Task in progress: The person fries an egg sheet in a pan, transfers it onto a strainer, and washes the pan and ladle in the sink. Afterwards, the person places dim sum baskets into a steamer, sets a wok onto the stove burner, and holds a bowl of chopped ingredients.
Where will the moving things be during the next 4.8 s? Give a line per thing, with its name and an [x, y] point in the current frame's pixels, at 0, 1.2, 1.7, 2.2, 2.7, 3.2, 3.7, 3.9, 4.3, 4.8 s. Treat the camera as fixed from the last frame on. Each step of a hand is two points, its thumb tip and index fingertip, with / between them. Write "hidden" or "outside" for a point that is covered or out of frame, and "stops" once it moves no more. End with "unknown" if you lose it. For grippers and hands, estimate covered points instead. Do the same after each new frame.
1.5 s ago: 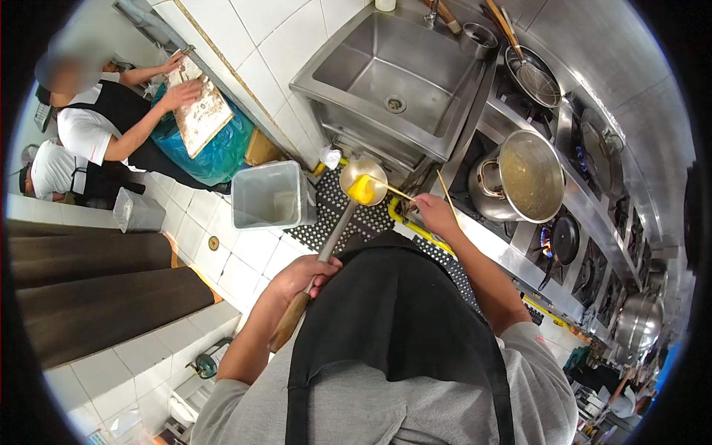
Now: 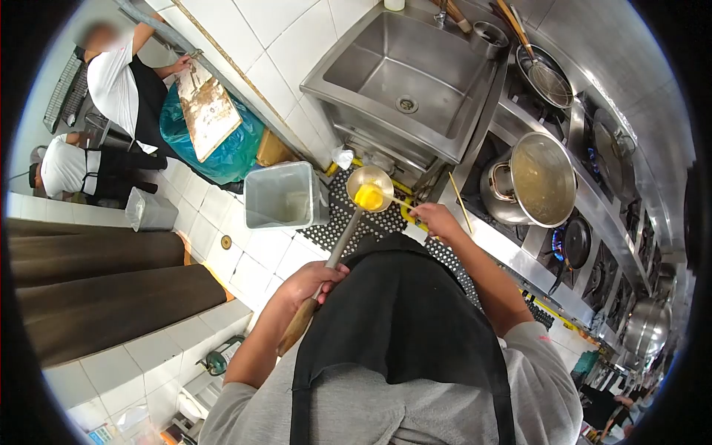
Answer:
long metal ladle with wooden handle: [342, 246] [340, 241] [338, 239] [335, 236] [333, 235] [327, 234] [319, 220] [322, 215] [314, 216] [330, 219]
wooden chopstick: [399, 202] [407, 197] [399, 206] [397, 201] [398, 200] [396, 158] [402, 177] [479, 71] [440, 138] [460, 196]
left hand: [340, 274]/[347, 274] [339, 270]/[345, 270] [336, 270]/[343, 270] [333, 267]/[340, 267] [330, 266]/[337, 266] [324, 266]/[332, 264] [314, 253]/[323, 251] [313, 253]/[321, 250] [302, 254]/[309, 251] [314, 256]/[321, 254]
right hand: [415, 212]/[410, 216] [424, 208]/[422, 212] [418, 207]/[413, 206] [415, 209]/[414, 213] [418, 202]/[417, 208] [432, 179]/[428, 175] [430, 198]/[430, 200] [472, 121]/[470, 122] [437, 167]/[434, 168] [464, 230]/[465, 224]

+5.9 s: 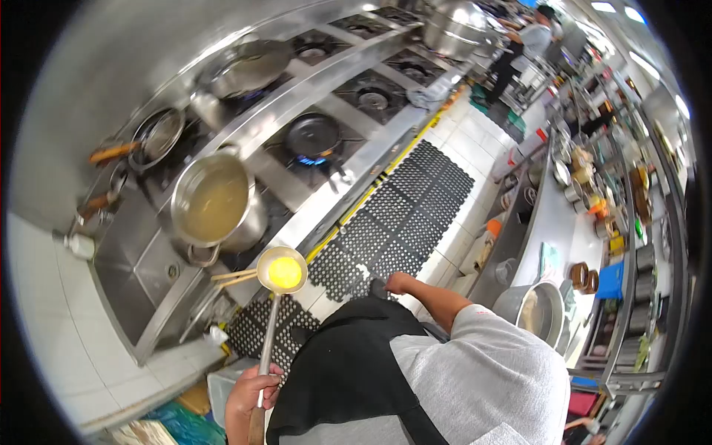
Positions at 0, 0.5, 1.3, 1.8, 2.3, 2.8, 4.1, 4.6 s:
long metal ladle with wooden handle: [269, 332] [428, 203] [500, 118] [515, 110] [510, 104] [465, 121] [390, 249] [385, 247]
squeeze bottle of oil: hidden [583, 174] [583, 174] [582, 178] [593, 165] [506, 101] [354, 108] [349, 108]
left hand: [276, 379]/[278, 374] [416, 235]/[417, 235] [493, 118]/[494, 121] [516, 110]/[515, 114] [516, 109]/[515, 113] [476, 133]/[475, 135] [425, 259]/[421, 257] [422, 259]/[419, 257]
right hand: [389, 290]/[390, 289] [429, 258]/[428, 261] [535, 201]/[534, 200] [583, 174]/[593, 180] [592, 160]/[604, 163] [505, 98]/[508, 91] [361, 115]/[350, 105] [360, 112]/[348, 106]

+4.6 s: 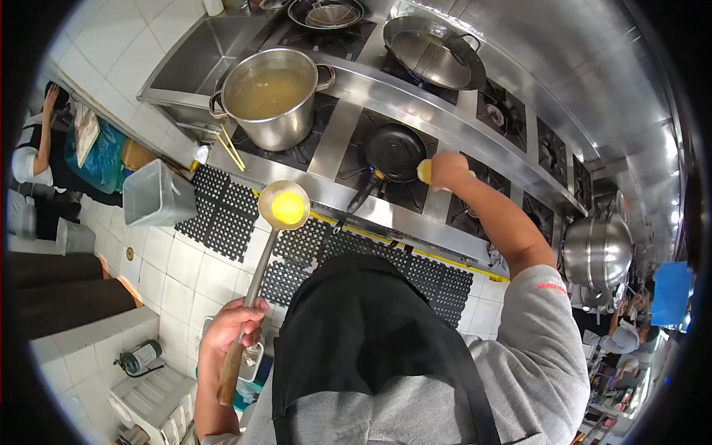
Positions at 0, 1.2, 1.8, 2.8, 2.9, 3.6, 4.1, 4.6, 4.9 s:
long metal ladle with wooden handle: [260, 270] [335, 202] [359, 178] [362, 175] [361, 173] [385, 200] [421, 212] [471, 248] [445, 249]
squeeze bottle of oil: [442, 176] [431, 194] [481, 236] [499, 292] [503, 295] [535, 356] outside outside hidden
left hand: [259, 313]/[263, 309] [327, 232]/[329, 230] [360, 202]/[358, 200] [341, 208]/[338, 203] [336, 206]/[335, 197] [364, 209]/[376, 215] [418, 206]/[420, 216] [466, 245]/[476, 252] [436, 252]/[445, 254]
right hand: [439, 189]/[441, 173] [415, 196]/[432, 180] [466, 233]/[485, 218] [490, 288]/[511, 281] [493, 292]/[516, 284] [516, 346]/[540, 348] outside outside [514, 394]/[517, 397]

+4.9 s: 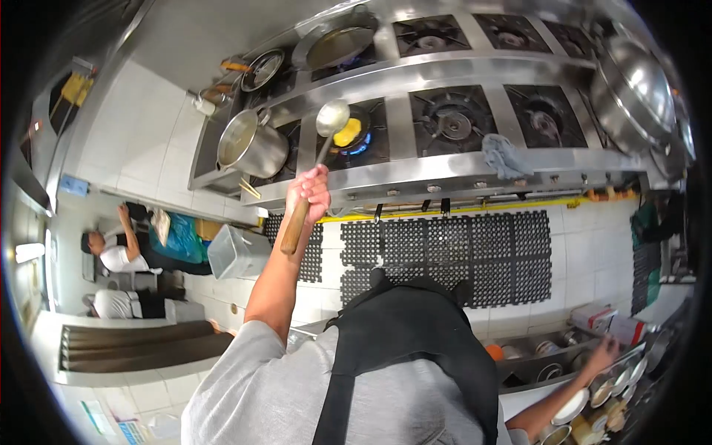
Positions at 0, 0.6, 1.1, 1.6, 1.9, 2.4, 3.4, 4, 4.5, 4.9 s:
long metal ladle with wooden handle: [317, 165] [228, 272] [190, 239] [178, 173] [192, 159] [201, 158] [200, 123] [206, 129] [214, 133] [215, 131]
chrome faucet handle: hidden hidden hidden hidden [184, 112] [200, 107] [223, 102] [231, 100] stops
left hand: [313, 170]/[318, 168] [229, 291]/[234, 288] [196, 242]/[199, 243] [182, 176]/[192, 174] [190, 176]/[198, 178] [190, 167]/[196, 169] [222, 99]/[225, 100] [222, 115]/[225, 115] [240, 85]/[245, 82] [238, 82]/[239, 81]
right hand: [607, 334]/[616, 339] [318, 237]/[323, 222] [214, 230]/[217, 226] [179, 191]/[184, 192] [188, 176]/[192, 176] [196, 171]/[201, 172] [189, 129]/[196, 133] [194, 138]/[202, 138] [200, 146]/[210, 141] [200, 147]/[210, 143]

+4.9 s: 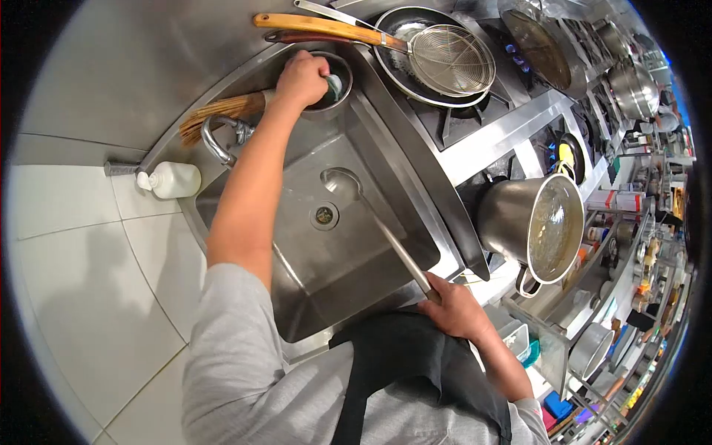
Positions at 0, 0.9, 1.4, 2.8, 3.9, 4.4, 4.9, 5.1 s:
long metal ladle with wooden handle: [389, 237] [401, 231] [405, 227] [374, 275] [366, 292] [382, 274] [347, 236] [335, 232]
pale blue sponge: [332, 86] [315, 79] [323, 62] [321, 218] [304, 241] [344, 197] [318, 85] [318, 85]
left hand: [320, 77]/[322, 71] [315, 83]/[313, 72] [312, 63]/[306, 60] [319, 228]/[316, 229] [294, 233]/[294, 234] [337, 207]/[328, 194] [279, 154]/[279, 149] [275, 164]/[279, 159]
right hand: [423, 304]/[427, 274] [427, 302]/[431, 272] [424, 299]/[421, 276] [410, 320]/[408, 304] [427, 338]/[415, 312] [428, 321]/[423, 294] [410, 279]/[393, 249] [386, 276]/[376, 250]

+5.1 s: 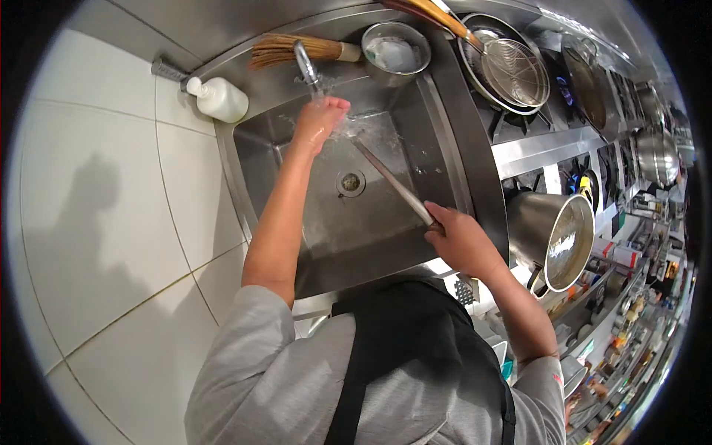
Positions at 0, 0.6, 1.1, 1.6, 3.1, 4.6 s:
long metal ladle with wooden handle: [395, 184] [371, 165] [354, 160] [370, 182] [379, 192] [440, 305]
left hand: [340, 109]/[344, 107] [321, 127]/[329, 128] [335, 124]/[343, 131] [343, 146]/[340, 160] [335, 138]/[338, 137] [341, 124]/[332, 99]
right hand: [435, 236]/[428, 211] [403, 201]/[402, 199] [370, 187]/[370, 166] [398, 225]/[397, 195] [419, 216]/[400, 218] [487, 336]/[487, 326]

